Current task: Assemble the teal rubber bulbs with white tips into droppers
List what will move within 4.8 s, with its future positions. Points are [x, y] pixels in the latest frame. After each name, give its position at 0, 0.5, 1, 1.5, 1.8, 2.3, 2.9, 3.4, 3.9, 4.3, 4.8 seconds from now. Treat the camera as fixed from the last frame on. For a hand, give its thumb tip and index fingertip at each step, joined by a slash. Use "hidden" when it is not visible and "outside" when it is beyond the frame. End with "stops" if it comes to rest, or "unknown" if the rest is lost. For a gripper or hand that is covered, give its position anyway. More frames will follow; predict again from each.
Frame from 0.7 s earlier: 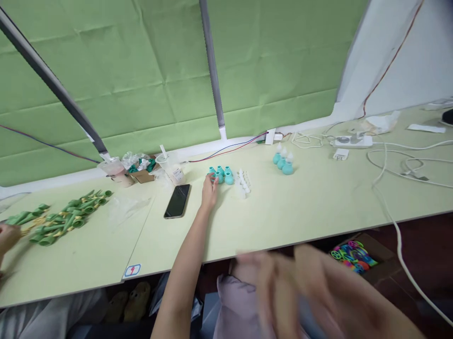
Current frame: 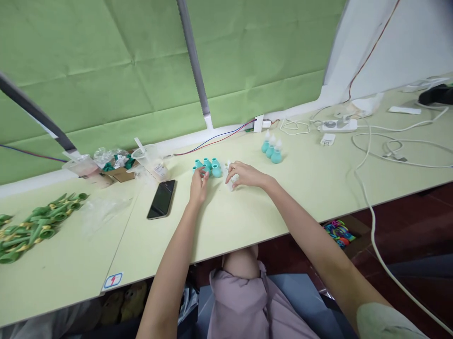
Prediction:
translucent white dropper tip: [231, 185] [221, 174] [213, 175] [212, 175] [213, 176] [217, 185] [219, 185] [221, 175] [218, 177] [218, 177] [220, 180]
small white plastic insert: hidden hidden hidden hidden hidden hidden [237, 177] [226, 172] [226, 169] [222, 175] [222, 179]
left hand: [208, 173]/[206, 167] [224, 177]/[221, 170] [215, 174]/[215, 171] [214, 175]/[212, 171] [214, 175]/[214, 172] [220, 184]/[218, 181] [219, 182]/[215, 174] [223, 179]/[221, 173] [222, 177]/[219, 173] [223, 179]/[219, 176] [220, 182]/[219, 178]
right hand: [232, 188]/[226, 184] [224, 175]/[222, 171] [242, 175]/[240, 173] [240, 173]/[239, 174] [236, 167]/[236, 167] [240, 178]/[235, 178] [237, 176]/[235, 178] [225, 171]/[223, 171] [225, 169]/[227, 168] [220, 174]/[221, 175] [222, 180]/[220, 178]

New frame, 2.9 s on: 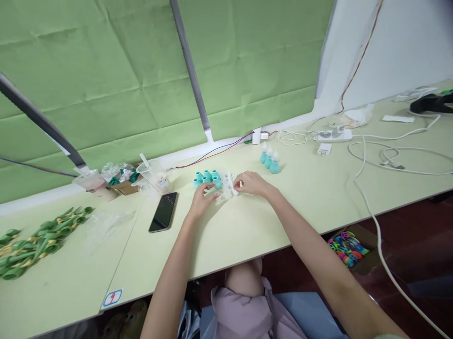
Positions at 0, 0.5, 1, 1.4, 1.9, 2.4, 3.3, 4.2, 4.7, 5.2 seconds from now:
translucent white dropper tip: [219, 197] [220, 187] [218, 189] [218, 189] [220, 192] [221, 193] [218, 191] [223, 194] [218, 191] [222, 194]
small white plastic insert: [236, 188] [225, 184] [225, 181] [221, 187] [221, 191] [222, 193] [219, 189] hidden hidden [223, 193]
right hand: [237, 187]/[234, 189] [224, 183]/[222, 183] [224, 181]/[226, 180] [219, 186]/[221, 187] [221, 192]/[220, 189] [223, 193]/[222, 192] [219, 189]/[217, 187] [224, 192]/[224, 191] [221, 190]/[219, 189] [223, 192]/[222, 191]

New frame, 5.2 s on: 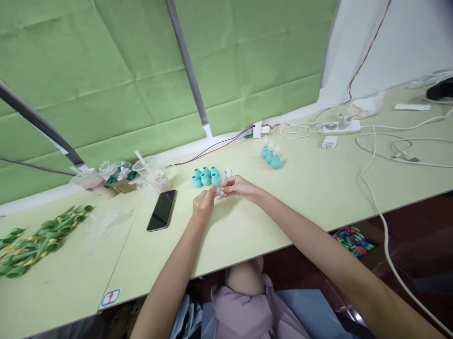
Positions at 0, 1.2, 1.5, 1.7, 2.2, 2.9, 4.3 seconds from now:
right hand: [221, 190]/[220, 188] [217, 185]/[218, 181] [217, 182]/[216, 184] [217, 181]/[216, 184] [217, 180]/[218, 183] [216, 182]/[218, 184] [218, 187]/[220, 186]

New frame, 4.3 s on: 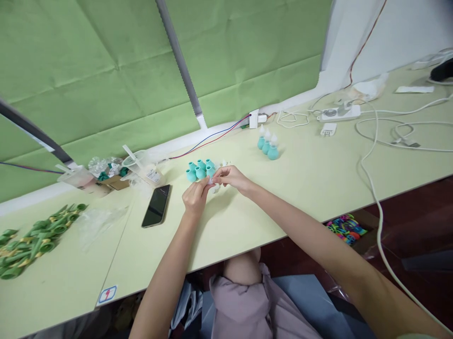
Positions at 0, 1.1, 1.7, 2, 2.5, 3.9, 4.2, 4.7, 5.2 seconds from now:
left hand: [211, 185]/[210, 178] [212, 191]/[216, 181] [207, 184]/[208, 176] [207, 183]/[207, 176] [207, 183]/[206, 175] [211, 189]/[213, 181] [212, 188]/[212, 180] [214, 195]/[216, 186] [212, 190]/[213, 180]
right hand: [211, 181]/[214, 180] [214, 186]/[218, 185] [212, 179]/[208, 179] [210, 179]/[209, 177] [208, 178]/[209, 177] [216, 186]/[218, 185] [215, 186]/[215, 182] [216, 190]/[222, 186] [215, 185]/[217, 183]

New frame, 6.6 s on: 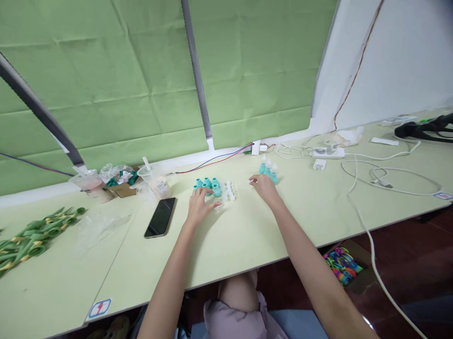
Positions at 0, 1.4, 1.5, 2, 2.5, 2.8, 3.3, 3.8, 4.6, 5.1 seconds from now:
translucent white dropper tip: [219, 206] [219, 206] [219, 206] [209, 201] [211, 203] [212, 203] [217, 204] [216, 196] [218, 197] [221, 199]
small white plastic insert: [251, 182] [255, 189] [255, 189] [255, 189] [255, 189] [255, 189] [254, 186] [238, 180] [225, 195] [224, 199]
left hand: [220, 203]/[214, 194] [205, 196]/[202, 192] [205, 196]/[202, 193] [211, 199]/[206, 197] [214, 202]/[210, 199] [215, 205]/[212, 200] [217, 207]/[217, 198] [216, 195]/[219, 195] [220, 196]/[220, 197] [223, 202]/[224, 201]
right hand: [251, 182]/[248, 182] [218, 208]/[215, 205] [218, 212]/[213, 210] [222, 204]/[217, 198] [227, 203]/[224, 203] [225, 201]/[222, 199] [256, 187]/[254, 182] [237, 182]/[236, 178] [224, 196]/[225, 195] [227, 198]/[228, 202]

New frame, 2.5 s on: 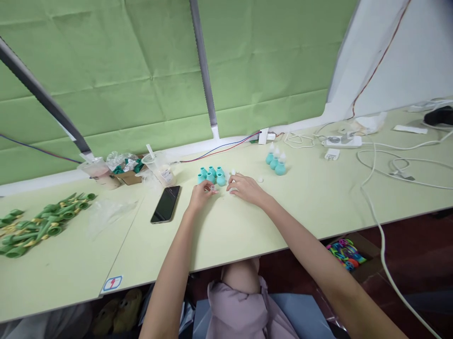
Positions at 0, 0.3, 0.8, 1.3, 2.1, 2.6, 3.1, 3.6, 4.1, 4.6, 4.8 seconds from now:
translucent white dropper tip: [215, 191] [216, 191] [221, 193] [220, 184] [223, 185] [225, 188] [225, 181] [221, 181] [222, 183] [224, 186] [224, 186]
small white plastic insert: [260, 179] [260, 179] [260, 176] [243, 169] [229, 184] [229, 187] [231, 176] [244, 182] [241, 178] [228, 182] [228, 183]
left hand: [218, 191]/[214, 187] [219, 193]/[216, 189] [221, 196]/[221, 187] [220, 184]/[223, 184] [224, 185]/[225, 186] [227, 191]/[228, 190] [227, 186]/[224, 179] [220, 182]/[221, 178] [223, 184]/[223, 181] [228, 187]/[227, 183] [228, 187]/[227, 183]
right hand: [232, 192]/[228, 192] [229, 190]/[227, 188] [262, 177]/[259, 171] [242, 171]/[242, 167] [228, 184]/[230, 184] [232, 187]/[232, 191] [232, 177]/[231, 177] [247, 185]/[246, 183] [242, 178]/[241, 178] [229, 183]/[228, 183] [228, 185]/[229, 184]

